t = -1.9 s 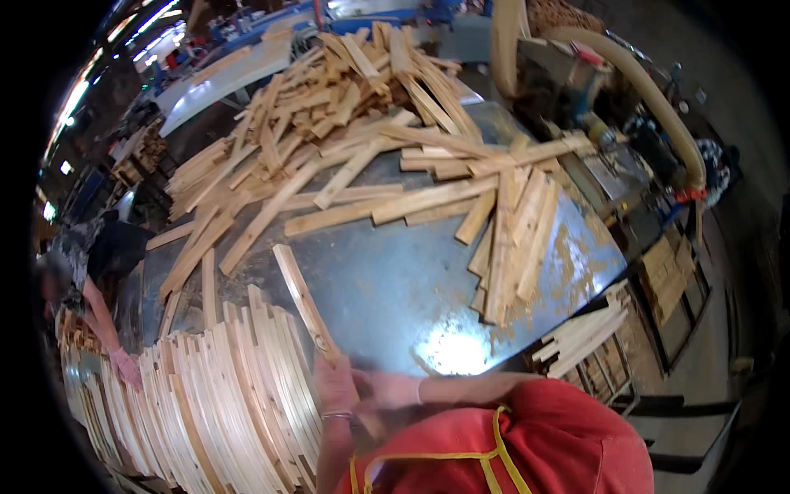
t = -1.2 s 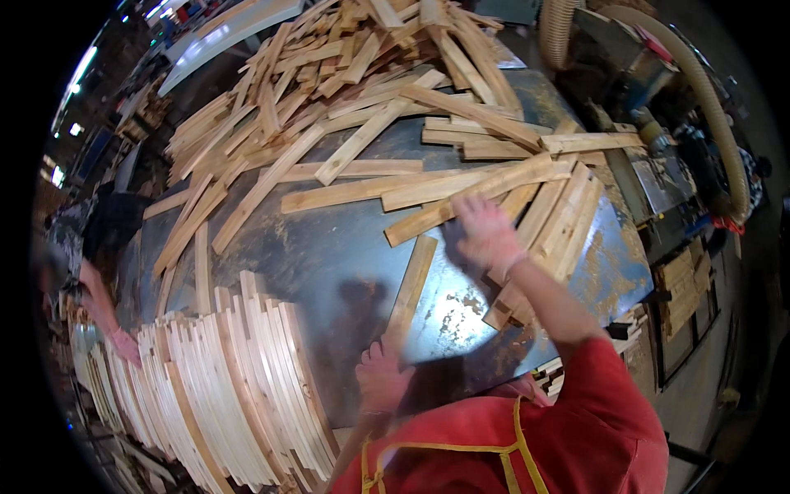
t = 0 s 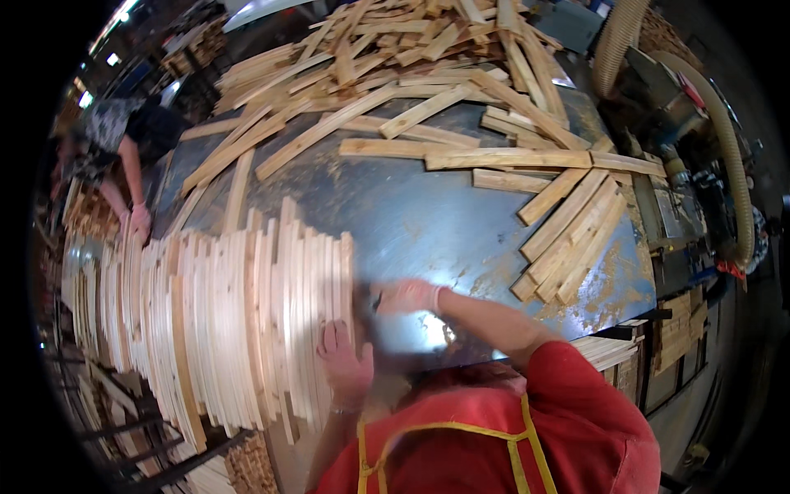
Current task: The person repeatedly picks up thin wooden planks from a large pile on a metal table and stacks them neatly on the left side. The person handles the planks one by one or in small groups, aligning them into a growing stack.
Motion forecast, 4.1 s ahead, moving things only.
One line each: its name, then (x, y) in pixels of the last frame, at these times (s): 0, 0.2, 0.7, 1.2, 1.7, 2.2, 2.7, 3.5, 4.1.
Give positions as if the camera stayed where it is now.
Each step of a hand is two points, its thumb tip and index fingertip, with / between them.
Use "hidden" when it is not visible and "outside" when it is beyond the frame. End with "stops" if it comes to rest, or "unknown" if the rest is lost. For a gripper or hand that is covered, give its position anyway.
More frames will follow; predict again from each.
knotted wooden plank: (509, 158) (516, 162) (488, 204) (451, 213) (409, 300) (370, 322) (366, 319) (358, 318) (358, 318)
tan wooden plank: (528, 109) (528, 109) (528, 101) (457, 200) (393, 310) (357, 332) (315, 288) (450, 39) hidden
pale wooden plank: (627, 163) (627, 163) (627, 163) (627, 163) (627, 163) (627, 163) (627, 163) (627, 163) (443, 227)
left hand: (368, 347)/(342, 323) (402, 348)/(383, 319) (447, 295)/(434, 258) (453, 316)/(437, 285) (370, 414)/(352, 406) (334, 432)/(341, 427) (339, 369)/(299, 346) (420, 372)/(388, 342) (428, 363)/(401, 331)
right hand: (382, 308)/(378, 290) (479, 184)/(475, 164) (543, 138)/(550, 123) (528, 224)/(519, 189) (413, 338)/(422, 306) (401, 318)/(402, 292) (380, 328)/(370, 306) (453, 135)/(460, 118) (438, 248)/(427, 212)

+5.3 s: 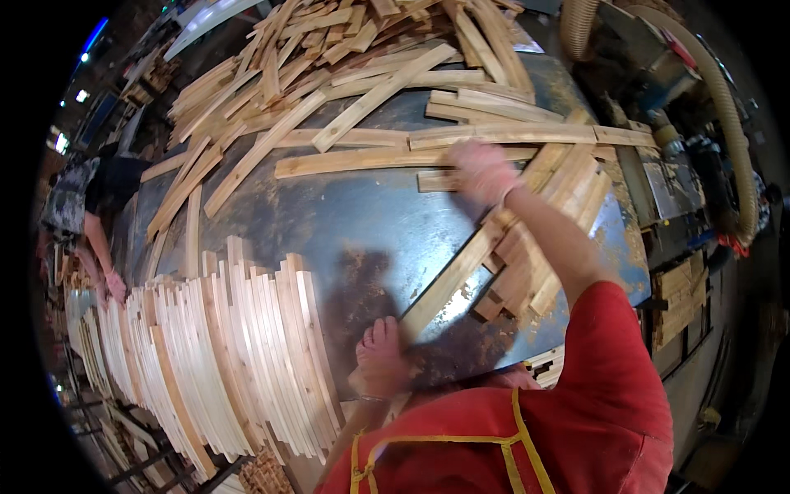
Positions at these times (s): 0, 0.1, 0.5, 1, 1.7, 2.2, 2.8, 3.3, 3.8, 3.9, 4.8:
thin wooden plank: (447, 287) (443, 295) (359, 320) (322, 337) (328, 328) (328, 328) hidden hidden hidden hidden hidden
knotted wooden plank: (502, 135) (501, 135) (444, 219) (288, 326) (340, 314) (344, 310) (343, 349) hidden hidden hidden hidden
pair of wooden planks: hidden hidden hidden (523, 202) (523, 202) (483, 190) (366, 342) (372, 338) (332, 342) stops
thin wooden plank: hidden hidden hidden hidden hidden hidden hidden hidden hidden (513, 200) (433, 271)
left hand: (413, 354)/(390, 321) (411, 357)/(391, 326) (366, 370)/(375, 355) (330, 389)/(290, 364) (361, 388)/(346, 368) (385, 396)/(366, 379) (400, 416)/(392, 386) (281, 421)/(271, 405) (212, 425)/(199, 419) (257, 410)/(232, 399) (419, 329)/(398, 298)
right hand: (463, 186)/(453, 165) (497, 155)/(492, 127) (446, 217)/(443, 214) (338, 362)/(336, 361) (453, 238)/(447, 215) (518, 183)/(504, 164) (373, 308)/(372, 302) (367, 322)/(379, 310) (418, 291)/(420, 260) (427, 251)/(422, 220) (488, 223)/(475, 204)

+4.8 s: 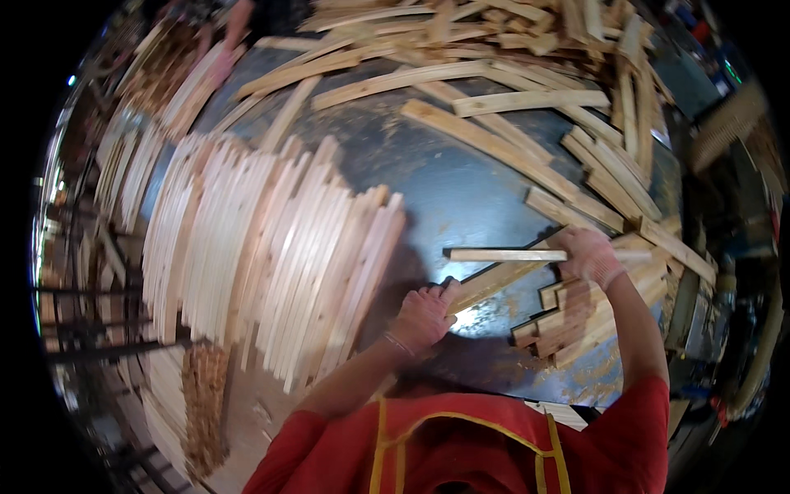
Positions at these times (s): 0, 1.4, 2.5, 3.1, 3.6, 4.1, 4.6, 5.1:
bundle of pale planks: hidden (397, 291) (384, 307) (347, 308) (398, 295) (388, 256) (303, 273) (338, 252)
left hand: (452, 320)/(449, 282) (366, 290)/(343, 283) (335, 302)/(333, 278) (303, 375)/(285, 363) (358, 382)/(355, 379) (376, 301)/(351, 278) (272, 302)/(262, 284) (337, 313)/(342, 296)
right hand: (561, 263)/(558, 240) (434, 282)/(443, 263) (423, 329)/(439, 300) (384, 329)/(401, 295) (417, 313)/(439, 285) (398, 296)/(404, 280) (282, 301)/(293, 295) (332, 262)/(348, 265)

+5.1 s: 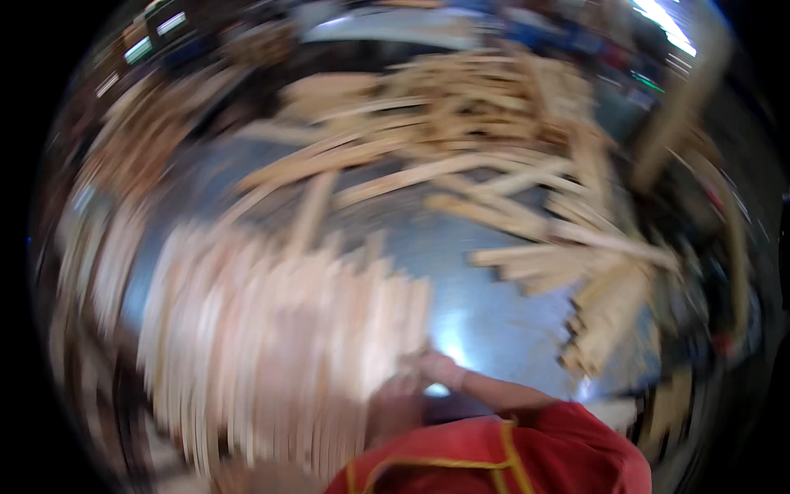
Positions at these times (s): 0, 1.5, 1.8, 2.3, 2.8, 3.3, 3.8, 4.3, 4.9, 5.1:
thin wooden plank: (525, 256) (424, 283) (445, 290) (357, 355) (300, 344) (289, 351) (289, 351) hidden hidden hidden
thin wooden plank: hidden (583, 247) (583, 247) (376, 271) (389, 265) (381, 261) (347, 311) (317, 346) hidden hidden
pale wooden plank: hidden (678, 255) (678, 255) (678, 255) (678, 255) (446, 235) (397, 291) (341, 348) hidden hidden
thin wooden plank: hidden (517, 259) (517, 259) (517, 259) (517, 259) (517, 259) (517, 259) (517, 259) (540, 304) (531, 292)
thin wooden plank: hidden (565, 280) (565, 280) (565, 280) (565, 280) (565, 280) (565, 280) (565, 280) (577, 297) (565, 295)
left hand: (422, 398)/(420, 382) (369, 346)/(357, 314) (405, 342)/(405, 296) (369, 410)/(366, 397) (321, 373)/(305, 344) (426, 290)/(413, 266) (361, 356)/(340, 332) (309, 393)/(290, 366) (498, 361)/(507, 324) (503, 334)/(512, 309)
right hand: (400, 356)/(405, 356) (411, 299)/(407, 290) (441, 295)/(441, 292) (440, 340)/(437, 326) (444, 310)/(443, 305) (514, 263)/(513, 238) (424, 370)/(417, 367) (425, 358)/(429, 345) (552, 314)/(559, 320) (537, 315)/(551, 317)

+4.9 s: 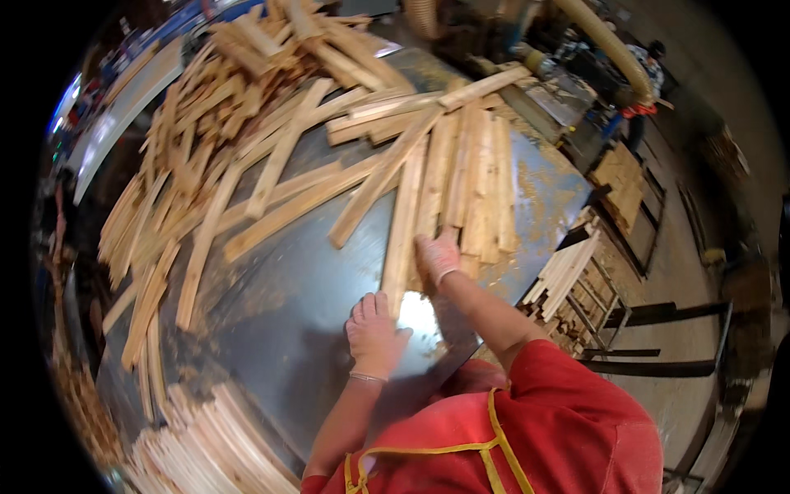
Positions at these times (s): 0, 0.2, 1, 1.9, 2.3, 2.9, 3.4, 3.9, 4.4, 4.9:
thin wooden plank: (401, 235) (386, 227) (326, 333) hidden hidden hidden hidden hidden hidden hidden
thin wooden plank: (432, 198) (418, 207) (340, 349) hidden hidden hidden hidden hidden hidden hidden
bunch of tan planks: (484, 185) (484, 185) (484, 185) (460, 186) (433, 182) (336, 317) (331, 309) (331, 309) (330, 284) (345, 329)
pair of wooden planks: hidden hidden hidden hidden hidden (306, 364) (300, 411) (266, 424) (275, 434) (275, 434)
left hand: (400, 334)/(376, 297) (383, 304)/(370, 276) (351, 412)/(326, 396) (338, 233)/(302, 205) (398, 244)/(365, 208) (328, 391)/(298, 379) (315, 404)/(279, 407) (292, 425)/(262, 423) (303, 324)/(295, 321) (338, 378)/(335, 373)
right hand: (417, 239)/(433, 232) (402, 255)/(422, 237) (347, 405)/(350, 391) (499, 174)/(517, 173) (472, 172)/(470, 179) (365, 311)/(364, 288) (345, 439)/(333, 413) (357, 241)/(360, 232) (352, 255)/(348, 250) (355, 320)/(343, 318)

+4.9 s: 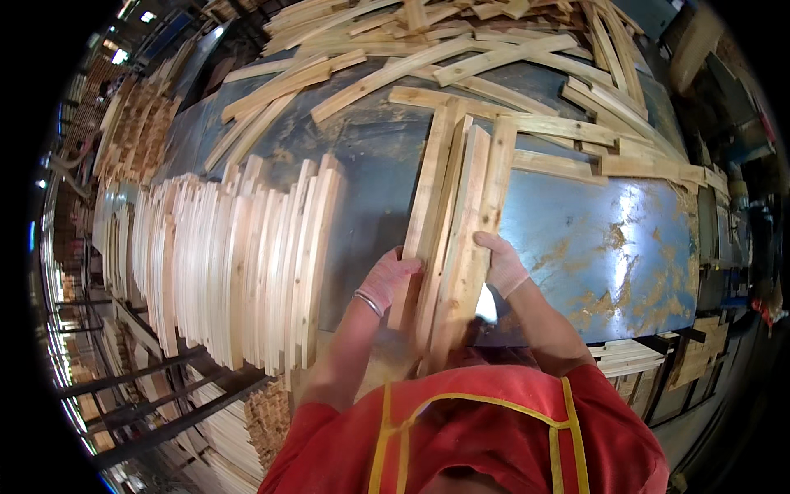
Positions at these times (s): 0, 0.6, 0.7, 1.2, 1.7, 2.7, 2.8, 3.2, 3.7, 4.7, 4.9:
bunch of tan planks: (454, 235) (373, 252) (345, 246) (348, 231) (323, 242) (323, 242) (323, 242) hidden hidden hidden hidden
few wooden planks: hidden (421, 242) (421, 242) (420, 239) (447, 223) (430, 256) (425, 252) (366, 236) (361, 237) (350, 239) (350, 239)
thin wooden plank: hidden hidden hidden hidden hidden hidden hidden hidden hidden (493, 197) (432, 153)
left hand: (413, 264)/(412, 259) (347, 309)/(322, 286) (357, 309)/(330, 284) (364, 302)/(341, 284) (432, 288)/(412, 256) (351, 293)/(344, 272) (346, 291)/(332, 267) (367, 295)/(349, 271) (458, 270)/(454, 240) (406, 303)/(403, 289) (397, 294)/(388, 283)
right hand: (476, 236)/(465, 226) (357, 270)/(356, 246) (341, 287)/(340, 263) (412, 226)/(430, 185) (432, 245)/(462, 203) (412, 263)/(440, 219) (400, 264)/(428, 220) (437, 249)/(425, 217) (508, 221)/(493, 195) (491, 201)/(500, 191) (442, 174)/(448, 150)

